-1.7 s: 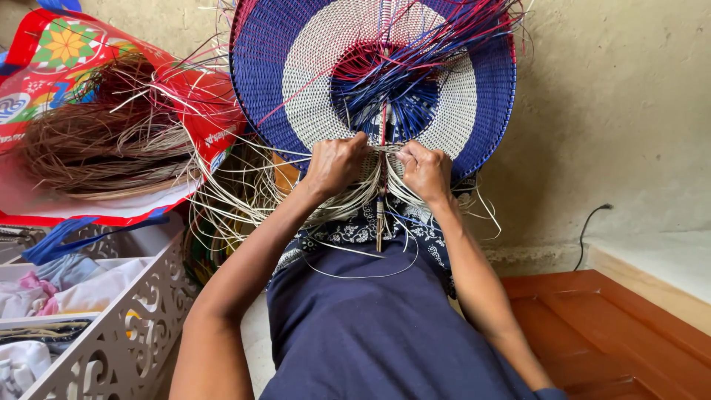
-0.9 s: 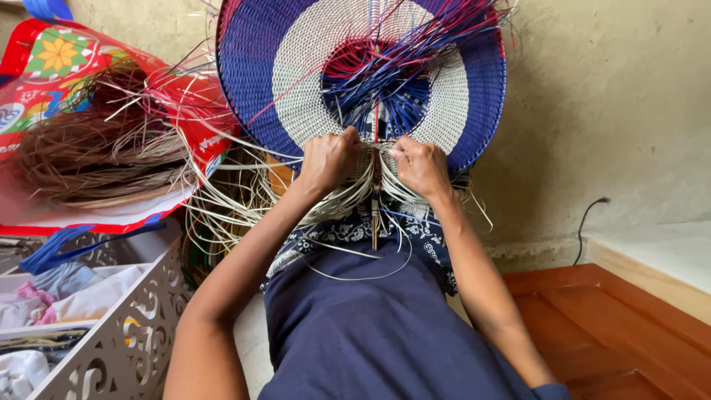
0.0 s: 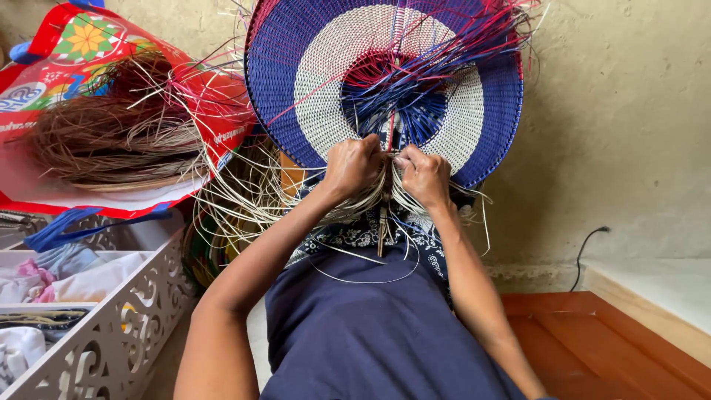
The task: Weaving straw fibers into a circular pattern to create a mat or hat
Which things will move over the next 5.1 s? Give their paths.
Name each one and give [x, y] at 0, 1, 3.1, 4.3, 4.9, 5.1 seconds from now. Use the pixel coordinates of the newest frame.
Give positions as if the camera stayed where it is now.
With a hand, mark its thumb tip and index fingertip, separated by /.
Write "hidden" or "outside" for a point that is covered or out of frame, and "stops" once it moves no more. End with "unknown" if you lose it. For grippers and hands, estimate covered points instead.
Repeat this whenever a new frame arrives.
round woven straw piece, blue, white and red: [386, 80] [375, 66] [393, 59] [379, 63] stops
left hand: [382, 156]/[373, 153] [392, 152]/[394, 151] [392, 136]/[391, 137] [365, 128]/[361, 124] [371, 130]/[365, 128] [374, 128]/[370, 126]
right hand: [399, 158]/[401, 161] [413, 146]/[411, 151] outside [402, 156]/[402, 158] [396, 149]/[396, 145] [396, 146]/[394, 143]

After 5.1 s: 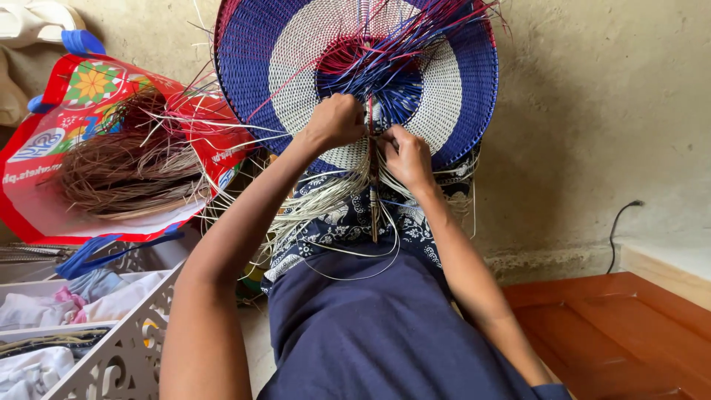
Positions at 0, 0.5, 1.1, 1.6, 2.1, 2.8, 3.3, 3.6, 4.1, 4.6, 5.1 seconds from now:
round woven straw piece, blue, white and red: [359, 62] [359, 65] [358, 67] [355, 63] [354, 64] [352, 72] [352, 75] [353, 77] [354, 82] stops
left hand: [362, 129]/[357, 127] [360, 129]/[355, 126] [359, 130]/[352, 128] [356, 124]/[349, 121] [370, 164]/[369, 156] [362, 208]/[364, 201] [366, 200]/[368, 201] [367, 202]/[367, 201] [366, 209]/[363, 213] [364, 209]/[363, 214] [369, 205]/[360, 218]
right hand: [383, 144]/[381, 141] [382, 144]/[381, 145] [379, 146]/[381, 148] [376, 149]/[367, 144] [369, 156]/[363, 149] [379, 178]/[379, 178] [381, 219]/[378, 221] [379, 224]/[376, 228] [375, 200]/[364, 188] [378, 204]/[364, 193] [370, 207]/[363, 197]

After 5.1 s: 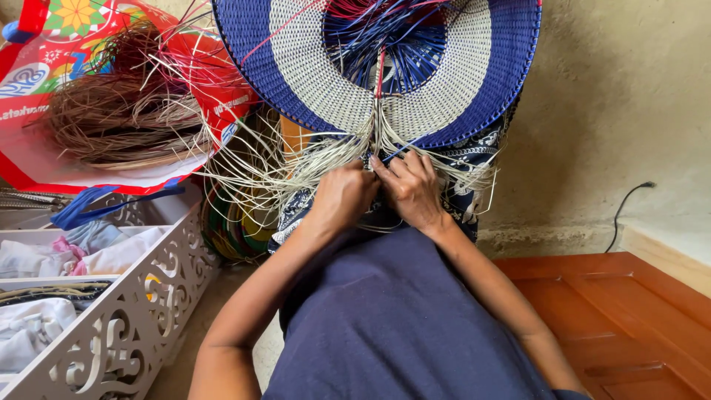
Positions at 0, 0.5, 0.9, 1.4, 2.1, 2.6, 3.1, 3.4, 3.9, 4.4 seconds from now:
round woven straw piece, blue, white and red: [378, 29] [380, 29] [380, 27] [382, 27] [379, 24] [377, 20] [370, 22] [371, 22] [355, 20] [361, 15]
left hand: [377, 170]/[367, 183] [364, 108]/[354, 108] [345, 85]/[349, 99] [357, 98]/[358, 102] [376, 137]/[376, 137] [374, 139]/[373, 140] stops
right hand: [378, 172]/[372, 161] [385, 176]/[373, 162] [383, 173]/[369, 151] [383, 173]/[371, 150] [385, 177]/[382, 169] [396, 131]/[401, 124] [404, 104]/[403, 103] [395, 105]/[397, 103] [349, 48]/[351, 56] [383, 102]/[386, 121]

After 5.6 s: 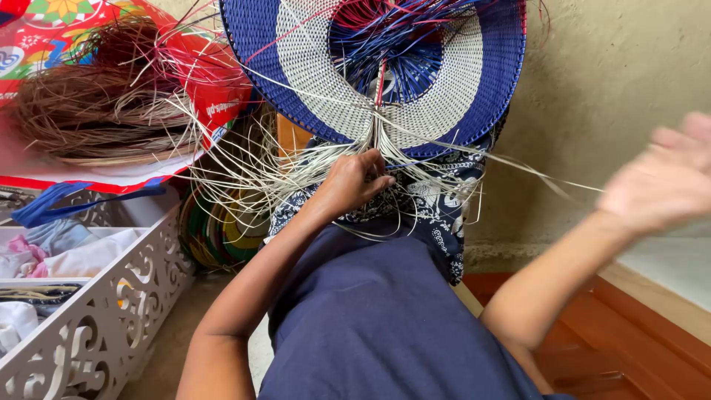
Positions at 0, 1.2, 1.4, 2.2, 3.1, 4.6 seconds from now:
round woven straw piece, blue, white and red: [375, 39] [378, 42] [376, 42] [376, 40] [380, 30] [410, 16]
left hand: [389, 180]/[379, 174] [376, 112]/[361, 112] [371, 113]/[362, 113] [360, 116]/[352, 116] [393, 117]/[394, 118] [367, 101]/[368, 100]

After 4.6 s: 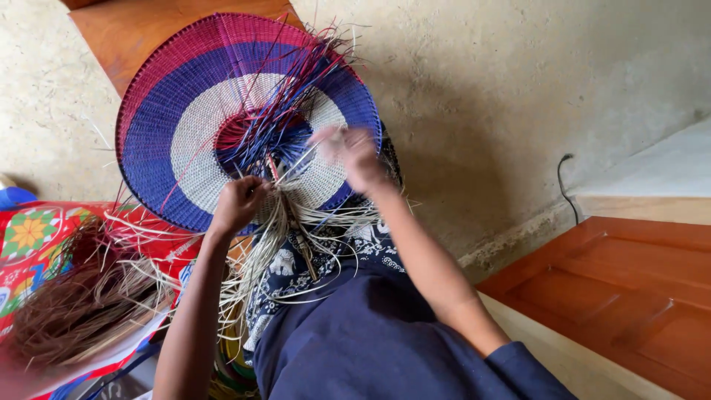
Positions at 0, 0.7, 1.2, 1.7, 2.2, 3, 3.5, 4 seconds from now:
round woven straw piece, blue, white and red: [251, 124] [246, 139] [251, 134] [247, 138] [236, 139] [247, 138] [251, 137] [254, 137]
left hand: [267, 192]/[269, 191] [277, 191]/[276, 188] [259, 196]/[257, 192] [256, 195]/[254, 194] [279, 213]/[274, 220] [322, 266]/[323, 267] [289, 204]/[274, 204] [275, 201]/[271, 198]
right hand: [332, 135]/[320, 135] [291, 189]/[291, 190] [323, 193]/[322, 194] [322, 195]/[322, 197] [309, 211]/[306, 213] [306, 227]/[318, 230] [313, 237]/[322, 239] [310, 237]/[321, 238]

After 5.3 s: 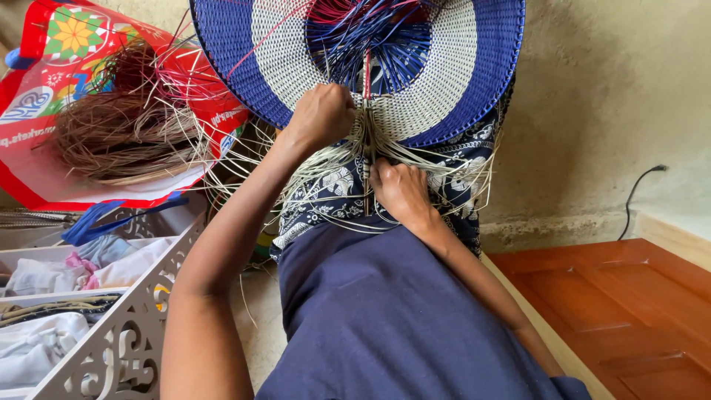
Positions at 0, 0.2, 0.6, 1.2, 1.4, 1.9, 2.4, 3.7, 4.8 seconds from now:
left hand: [350, 112]/[349, 113] [351, 109]/[349, 110] [341, 105]/[344, 111] [377, 138]/[371, 135] [377, 152]/[373, 146] [379, 152]/[372, 151] [356, 118]/[354, 113] [370, 129]/[368, 127] [366, 129]/[365, 128]
right hand: [373, 171]/[382, 176] [373, 171]/[381, 176] [375, 170]/[381, 176] [375, 173]/[385, 186] [380, 176]/[384, 196] [376, 183]/[384, 195] [371, 179]/[380, 185] [382, 164]/[391, 166] [391, 107]/[391, 109]

